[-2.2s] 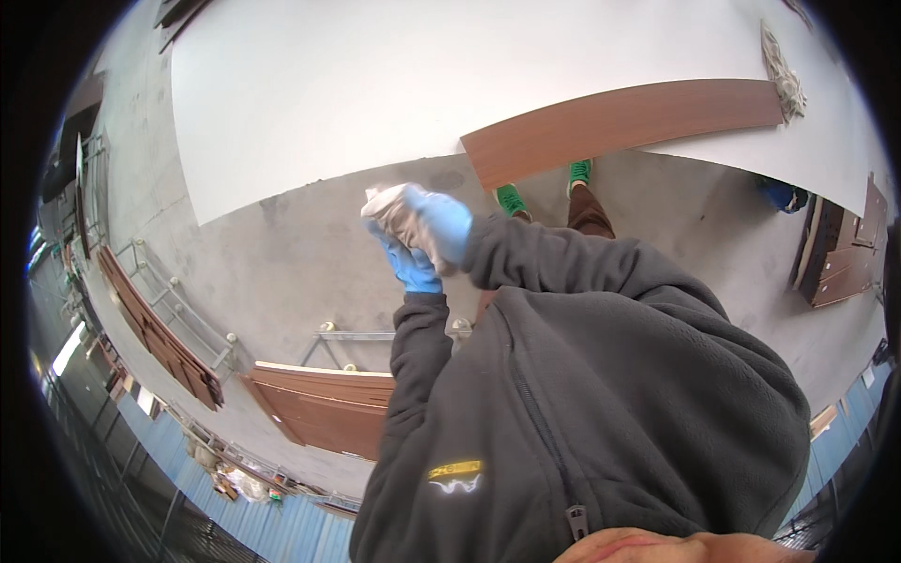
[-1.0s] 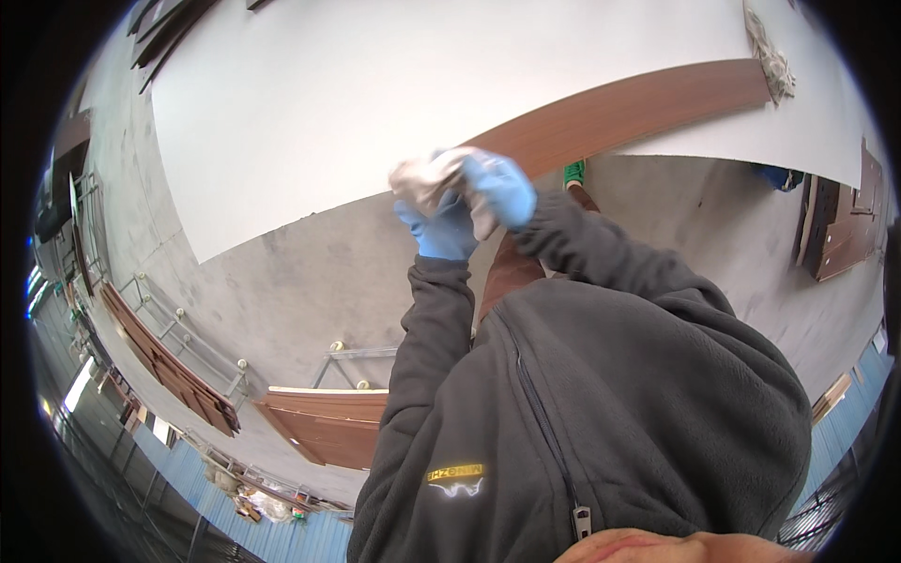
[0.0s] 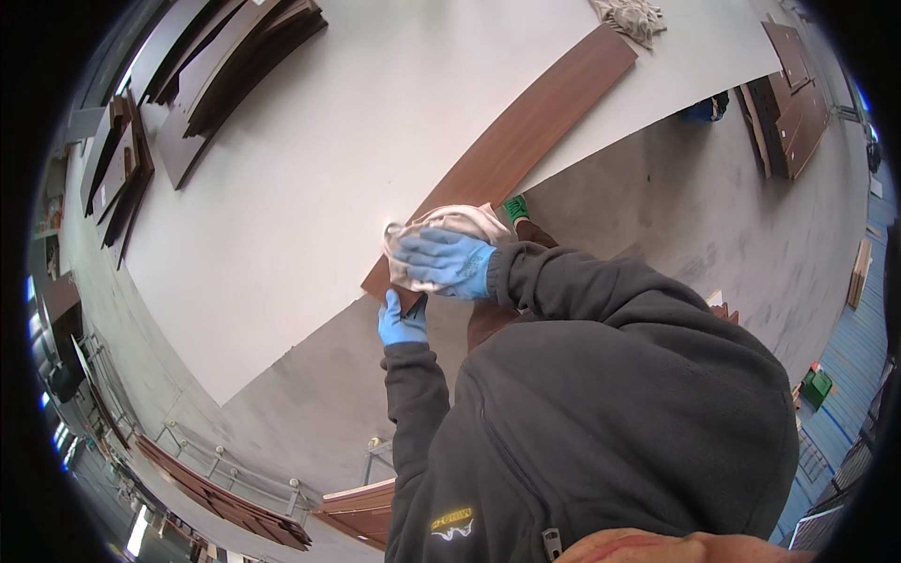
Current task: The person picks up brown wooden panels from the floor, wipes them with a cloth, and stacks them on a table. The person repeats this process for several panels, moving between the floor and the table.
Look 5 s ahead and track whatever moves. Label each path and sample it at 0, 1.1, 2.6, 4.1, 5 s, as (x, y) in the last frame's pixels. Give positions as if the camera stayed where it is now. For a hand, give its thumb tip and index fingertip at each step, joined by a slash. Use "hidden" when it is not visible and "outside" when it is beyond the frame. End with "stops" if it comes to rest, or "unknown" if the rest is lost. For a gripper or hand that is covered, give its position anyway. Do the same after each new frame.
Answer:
off-white wiping cloth: (448, 236) (634, 46) (425, 294) (499, 96) (556, 207)
long narrow brown panel: (514, 145) (513, 144) (480, 180) (466, 195) (450, 176)
left hand: (389, 290)/(395, 281) (409, 326)/(393, 297) (368, 334)/(407, 297) (375, 312)/(411, 288) (365, 308)/(382, 289)
right hand: (423, 281)/(396, 257) (655, 21)/(646, 20) (419, 326)/(396, 311) (480, 126)/(478, 97) (558, 196)/(541, 193)

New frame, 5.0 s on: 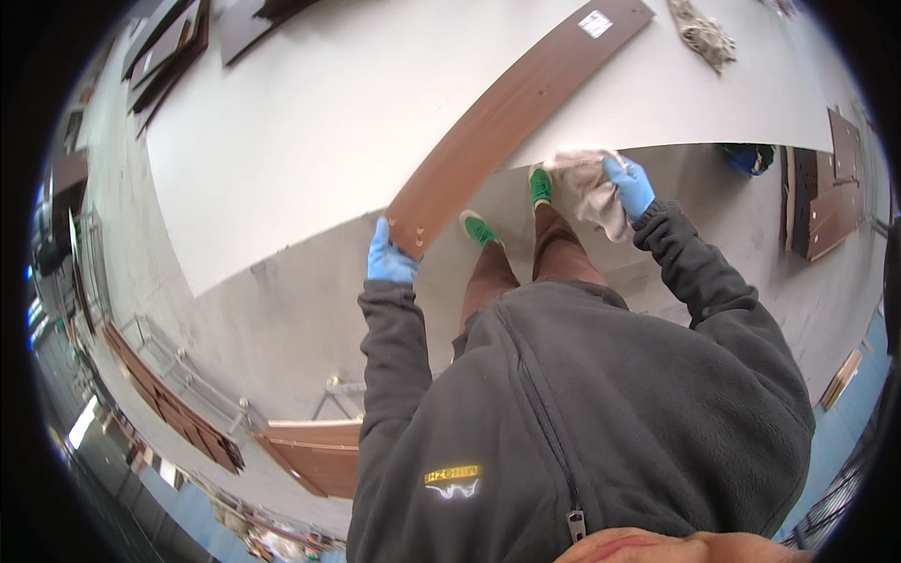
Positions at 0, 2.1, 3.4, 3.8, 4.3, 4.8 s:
off-white wiping cloth: (591, 186) (663, 19) (663, 19) hidden hidden hidden
long narrow brown panel: (507, 115) (708, 198) (864, 206) (864, 217) (863, 180) (859, 168)
left hand: (378, 223)/(399, 212) (507, 213)/(504, 193) (867, 214)/(864, 213) (869, 207)/(866, 209) (865, 166)/(863, 169) (844, 149)/(838, 149)
right hand: (599, 171)/(583, 164) (803, 204)/(785, 182) (845, 255)/(858, 261) (853, 233)/(863, 229) (859, 192)/(864, 189) (857, 177)/(861, 177)

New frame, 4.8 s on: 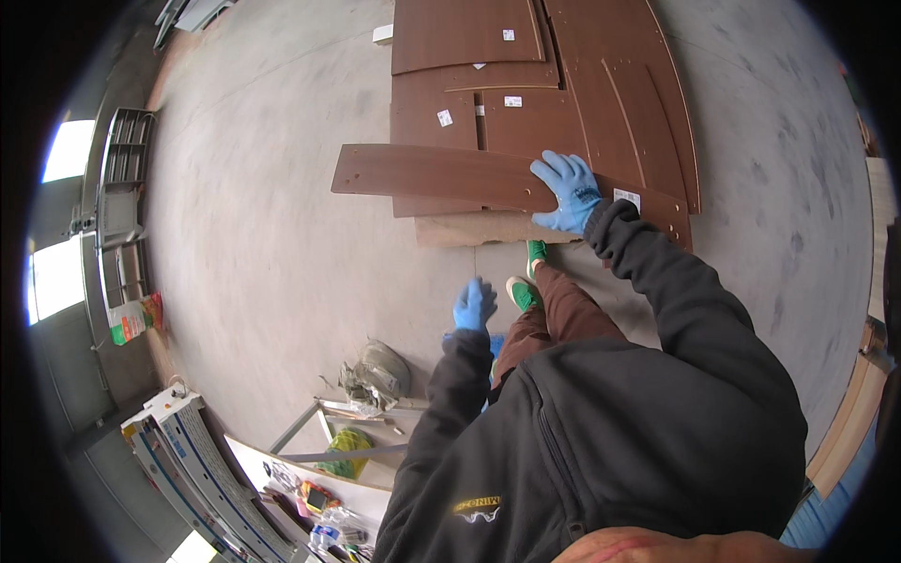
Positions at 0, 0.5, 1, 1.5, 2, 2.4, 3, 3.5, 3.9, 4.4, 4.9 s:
long narrow brown panel: (507, 180) (469, 110) (456, 94) (462, 83) (467, 84) (471, 84) (470, 81) (457, 164) (432, 231) (412, 373) (349, 434)
left hand: (473, 281)/(481, 278) (495, 287)/(478, 284) (490, 270)/(480, 265) (483, 261)/(478, 257) (481, 259)/(476, 256) (482, 257)/(476, 251) (484, 260)/(478, 255) (488, 253)/(487, 256) (453, 224)/(465, 217) (421, 367)/(417, 348) (343, 453)/(340, 436)
right hand: (538, 216)/(535, 164) (489, 129)/(478, 94) (470, 104)/(459, 81) (476, 95)/(467, 71) (478, 95)/(471, 73) (481, 95)/(475, 72) (482, 91)/(475, 68) (489, 182)/(485, 152) (500, 236)/(475, 202) (448, 284)/(435, 259) (363, 330)/(375, 315)

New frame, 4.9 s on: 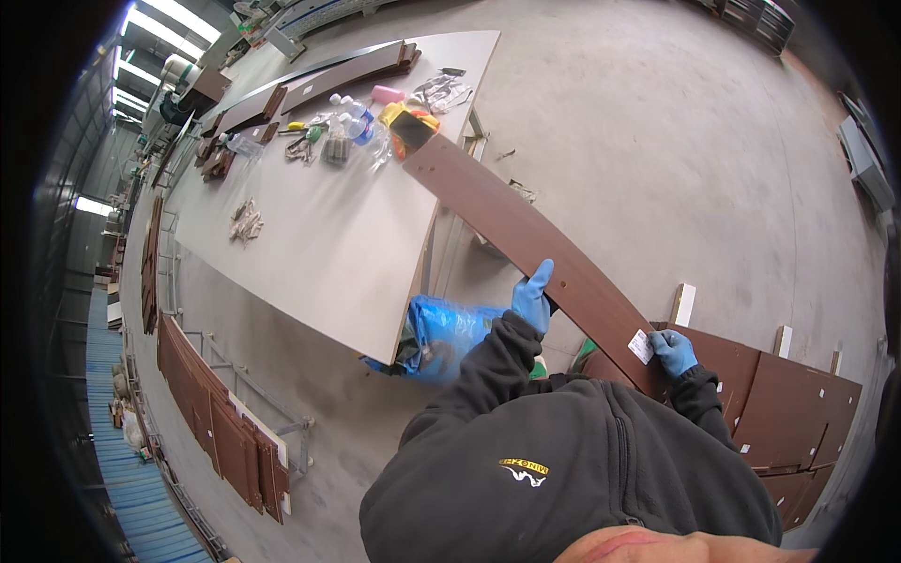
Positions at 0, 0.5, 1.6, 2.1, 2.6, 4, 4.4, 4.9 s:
long narrow brown panel: (546, 258) (569, 113) (384, 77) (358, 111) (352, 96) (334, 88) stops
left hand: (547, 263)/(557, 256) (607, 136)/(614, 137) (393, 54)/(400, 60) (372, 88)/(380, 99) (384, 69)/(381, 82) (355, 43)/(344, 50) (336, 52)/(329, 61) (272, 73)/(264, 80)
right hand: (652, 333)/(652, 341) (656, 159)/(657, 176) (547, 17)/(546, 22) (500, 5)/(501, 11) (470, 12)/(472, 16) (391, 22)/(395, 22) (361, 29)/(365, 28) (323, 46)/(327, 47)

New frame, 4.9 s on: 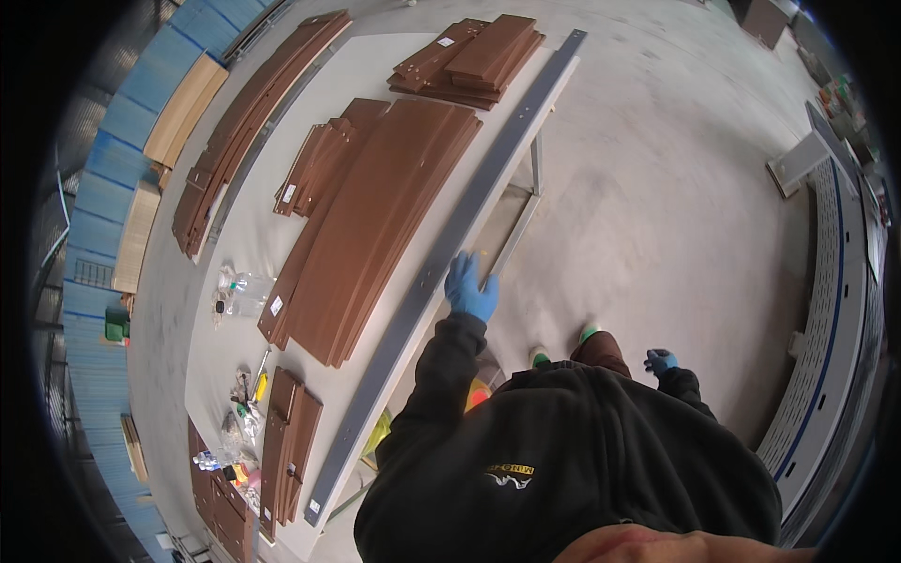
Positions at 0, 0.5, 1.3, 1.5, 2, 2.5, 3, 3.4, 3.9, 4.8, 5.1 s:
wide brown grooved panel: (493, 48) (493, 48) (493, 48) (493, 48) (490, 50) (492, 50) (498, 38) (511, 24) (540, 20) (552, 66) (547, 80)
left hand: (492, 279)/(473, 256) (503, 188)/(480, 172) (470, 95)/(455, 96) (474, 95)/(457, 103) (479, 97)/(460, 107) (481, 98)/(467, 111) (488, 81)/(481, 89) (503, 49)/(506, 54) (535, 33)/(538, 39) (540, 72)/(494, 56) (502, 188)/(476, 202)
right hand: (647, 351)/(646, 353) (663, 228)/(669, 238) (560, 47)/(562, 47) (544, 32)/(548, 28) (526, 36)/(530, 38) (527, 34)/(530, 37) (540, 27)/(539, 27) (551, 20)/(550, 16) (568, 20)/(562, 10) (586, 54)/(573, 60) (582, 48)/(565, 61)

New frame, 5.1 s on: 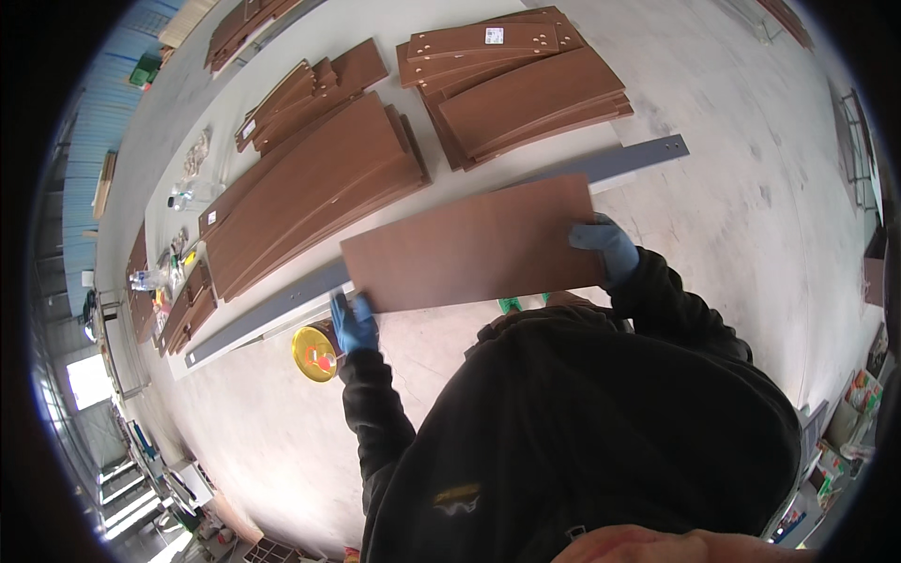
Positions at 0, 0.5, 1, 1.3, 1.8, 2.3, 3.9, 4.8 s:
wide brown grooved panel: (472, 246) (431, 271) (343, 402) (334, 483) (258, 498) (232, 486) (173, 457) (138, 397)
left hand: (361, 298)/(338, 290) (416, 300)/(419, 266) (398, 407)/(384, 388) (366, 478)/(358, 460) (282, 501)/(274, 487) (264, 529)/(262, 512) (197, 480)/(197, 474) (185, 438)/(194, 444)
right hand: (575, 237)/(548, 220) (547, 236)/(516, 225) (432, 460)/(375, 446) (287, 485)/(262, 475) (278, 482)/(273, 474) (237, 475)/(232, 479) (154, 427)/(160, 427) (128, 381)/(130, 381)

